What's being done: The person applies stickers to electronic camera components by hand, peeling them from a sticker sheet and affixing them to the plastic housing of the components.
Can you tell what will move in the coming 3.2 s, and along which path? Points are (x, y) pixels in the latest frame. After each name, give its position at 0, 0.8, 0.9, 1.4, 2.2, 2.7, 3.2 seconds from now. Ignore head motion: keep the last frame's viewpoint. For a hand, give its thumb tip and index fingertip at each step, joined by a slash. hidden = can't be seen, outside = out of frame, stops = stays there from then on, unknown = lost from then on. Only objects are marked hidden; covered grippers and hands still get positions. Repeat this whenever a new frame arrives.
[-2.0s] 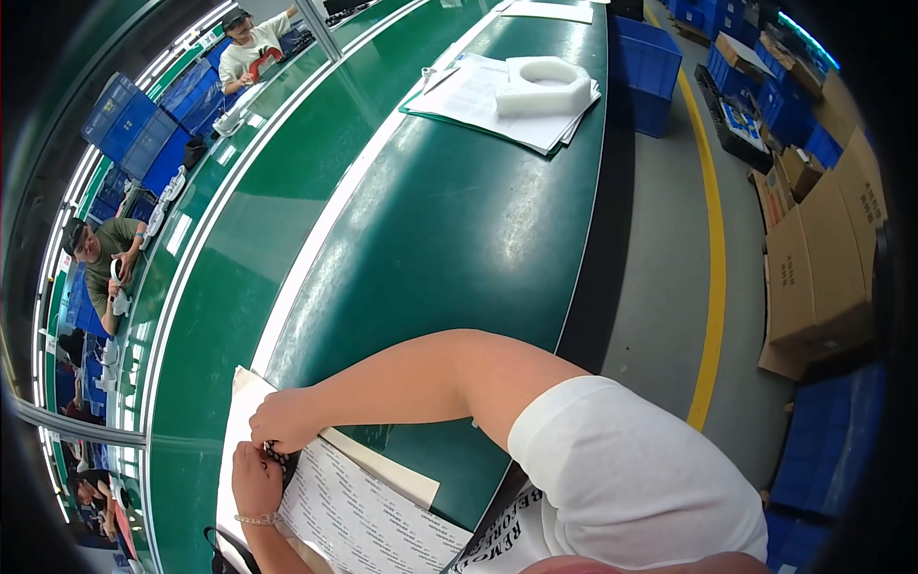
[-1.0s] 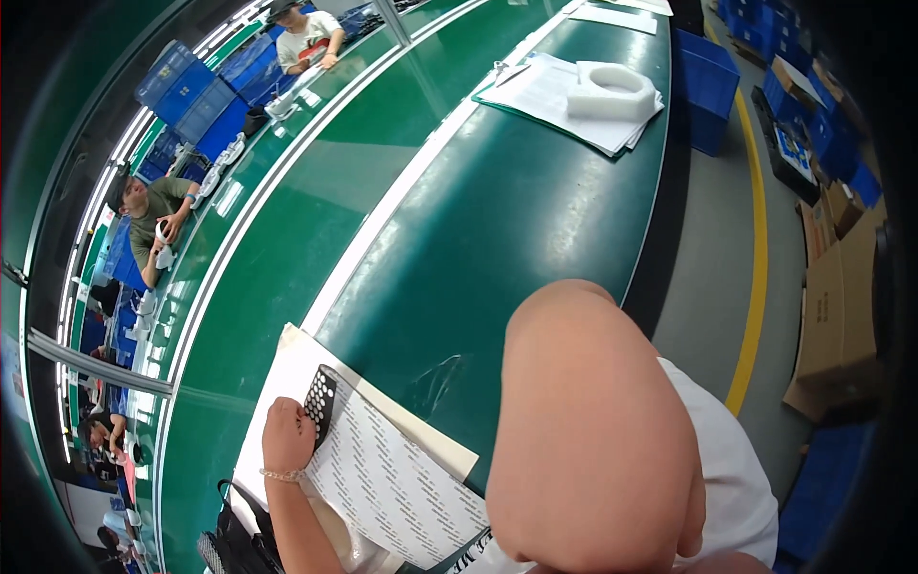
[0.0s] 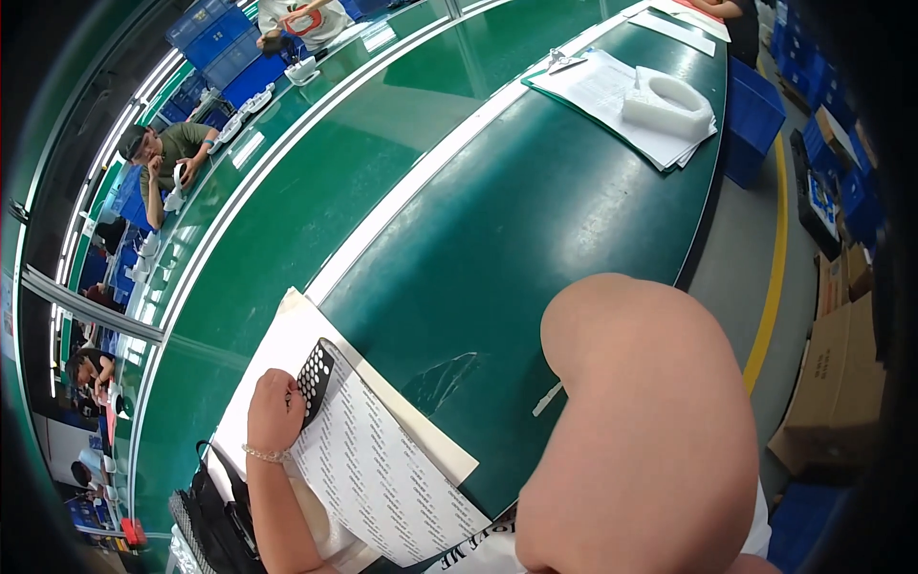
right hand: (666, 533)/(645, 528) (654, 540)/(632, 533) (654, 539)/(631, 532) (654, 537)/(634, 527) (662, 525)/(643, 515) (672, 529)/(653, 515) (702, 534)/(664, 533)

